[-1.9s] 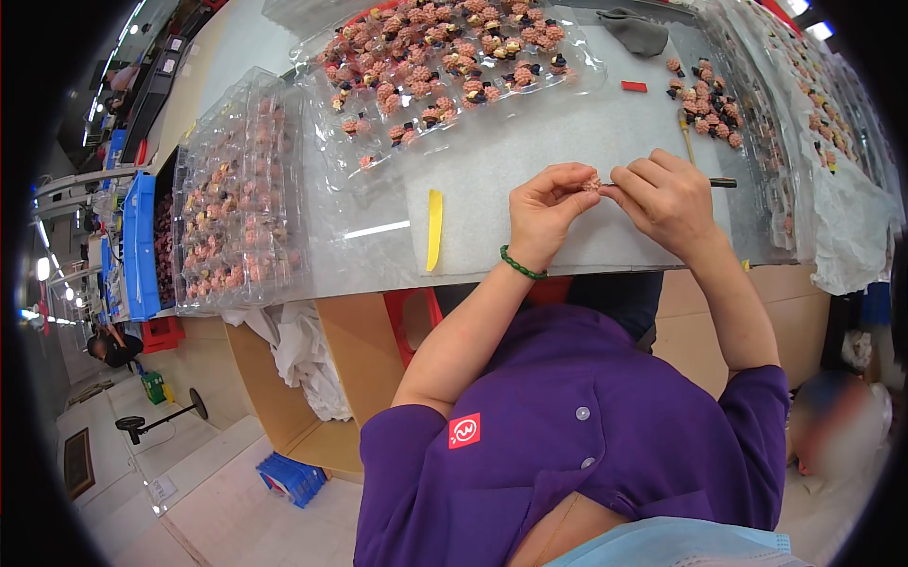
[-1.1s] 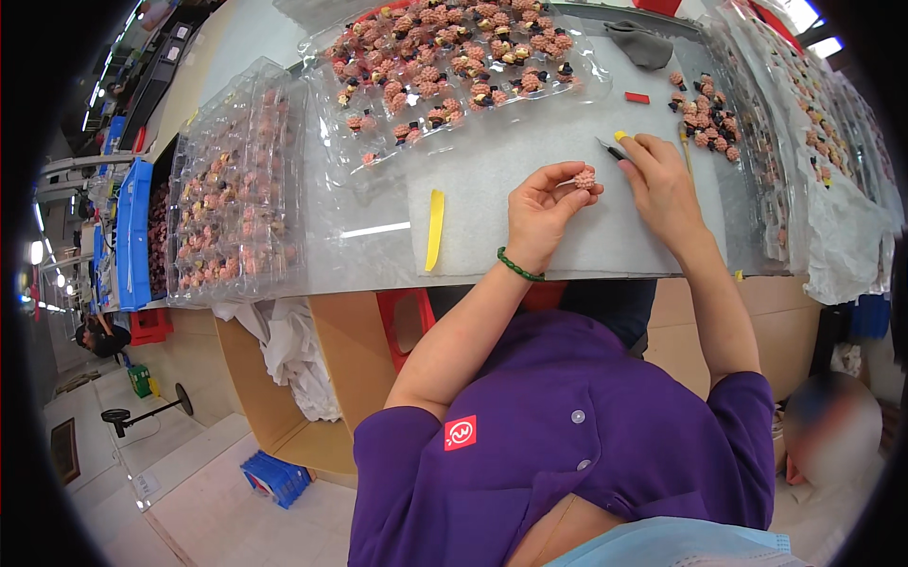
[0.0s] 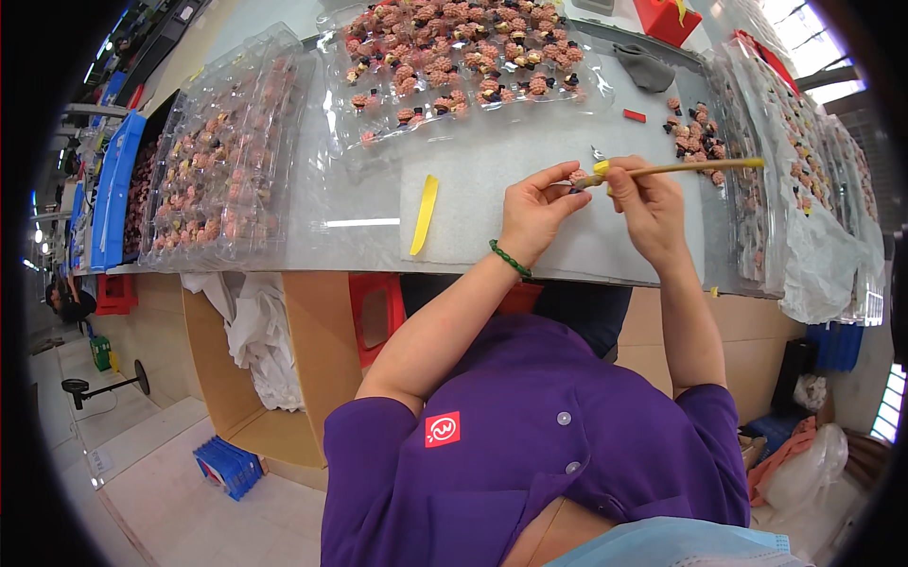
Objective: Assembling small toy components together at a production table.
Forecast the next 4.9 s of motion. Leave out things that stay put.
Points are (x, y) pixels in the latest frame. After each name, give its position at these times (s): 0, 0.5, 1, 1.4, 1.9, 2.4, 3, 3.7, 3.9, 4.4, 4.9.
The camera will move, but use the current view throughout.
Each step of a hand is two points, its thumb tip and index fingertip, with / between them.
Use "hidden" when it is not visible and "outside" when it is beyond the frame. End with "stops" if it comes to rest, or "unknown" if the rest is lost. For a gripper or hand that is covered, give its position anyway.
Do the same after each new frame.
black craft knife: (602, 159) (602, 159) (602, 159) (616, 172) (637, 198) (640, 200) (640, 201) (639, 207) (639, 207) (640, 205) (636, 213)
thin wooden brush: (670, 169) (686, 153) (665, 195) (670, 187) stops
right hand: (619, 164)/(611, 159) (627, 147)/(623, 149) (661, 164)/(656, 152) (616, 180)/(613, 156) (613, 180)/(610, 167) (599, 186)/(604, 179) stops

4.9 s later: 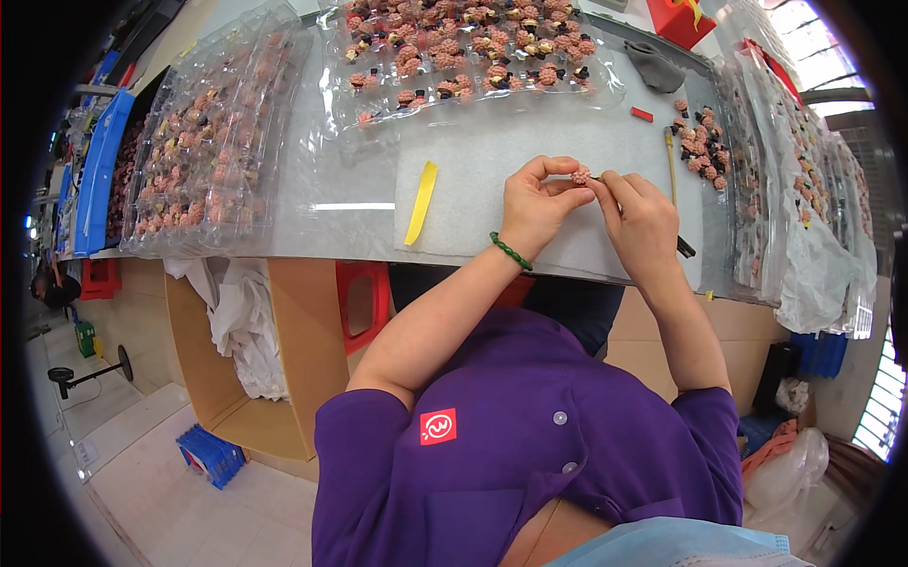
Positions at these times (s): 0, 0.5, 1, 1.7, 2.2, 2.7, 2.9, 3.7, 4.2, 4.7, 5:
black craft knife: (643, 214) (644, 208) (636, 147) (628, 168) stops
left hand: (588, 192)/(575, 168) (587, 189)/(574, 165) (585, 190)/(582, 164) (590, 195)/(581, 161) (590, 198)/(579, 161) (576, 205)/(575, 174) (576, 201)/(573, 168) (578, 205)/(581, 180) (588, 215)/(594, 204) (604, 221)/(608, 220) (606, 226)/(609, 223)
right hand: (598, 186)/(606, 180) (599, 182)/(606, 176) (611, 152)/(616, 127) (610, 180)/(612, 156) (600, 197)/(616, 168) (589, 199)/(600, 178) (593, 197)/(599, 177) (617, 186)/(620, 172) (618, 194)/(623, 183) (667, 162)/(666, 146) (705, 140)/(710, 126)

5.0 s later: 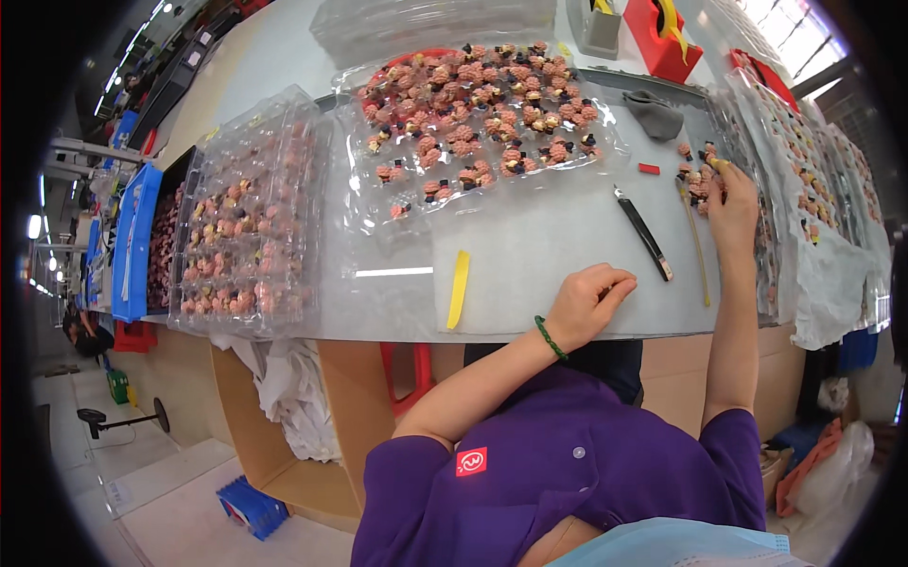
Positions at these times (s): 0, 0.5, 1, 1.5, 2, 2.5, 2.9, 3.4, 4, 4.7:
pink toy figurine with dark hat: hidden hidden hidden (577, 196) (588, 234) (592, 232) (591, 234) (589, 239) (580, 235) (577, 235)
small red block: (648, 169) (648, 169) (648, 169) (648, 169) (648, 169) (648, 169) (648, 169) (648, 169) (646, 168) (592, 229)
left hand: (628, 288)/(630, 284) (562, 181)/(565, 166) (477, 100)/(483, 97) (567, 188)/(572, 172) (578, 226)/(583, 209) (574, 233)/(582, 219) (578, 236)/(580, 224) (583, 242)/(585, 221) (574, 237)/(577, 221) (575, 237)/(576, 224)
right hand: (710, 182)/(713, 166) (589, 272)/(588, 240) (585, 273)/(585, 247) (603, 252)/(600, 230) (602, 247)/(592, 230) (602, 252)/(618, 219) (601, 253)/(618, 220) (602, 252)/(615, 223) (653, 165)/(657, 156) (597, 240)/(599, 234)

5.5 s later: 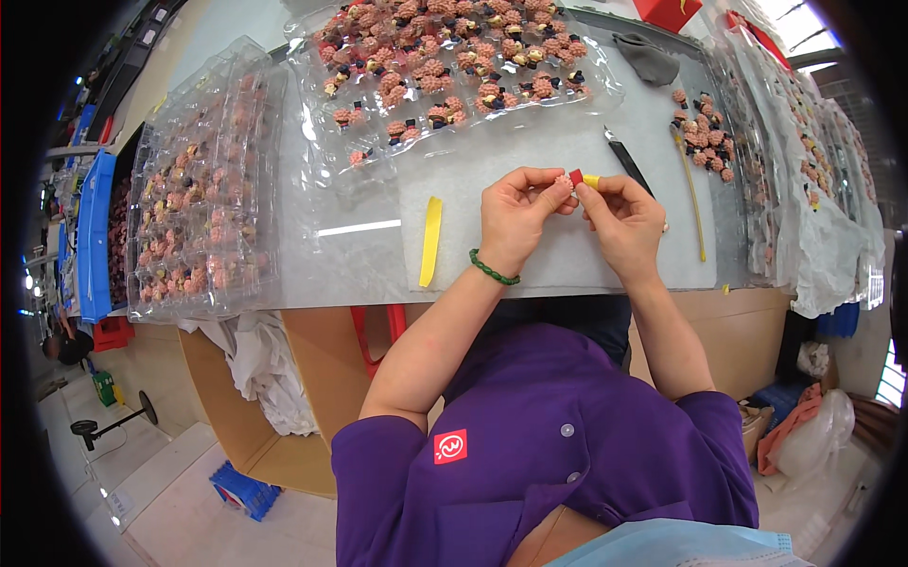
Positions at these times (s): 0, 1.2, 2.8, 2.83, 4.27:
black craft knife: (631, 167) (631, 167) (641, 196) (641, 196) (652, 191)
small red block: (576, 177) (576, 175) (634, 133) stops
right hand: (582, 188)/(585, 183) (581, 182)/(584, 183) (620, 178)/(618, 159) (617, 181)/(616, 161) (597, 194)/(604, 174)

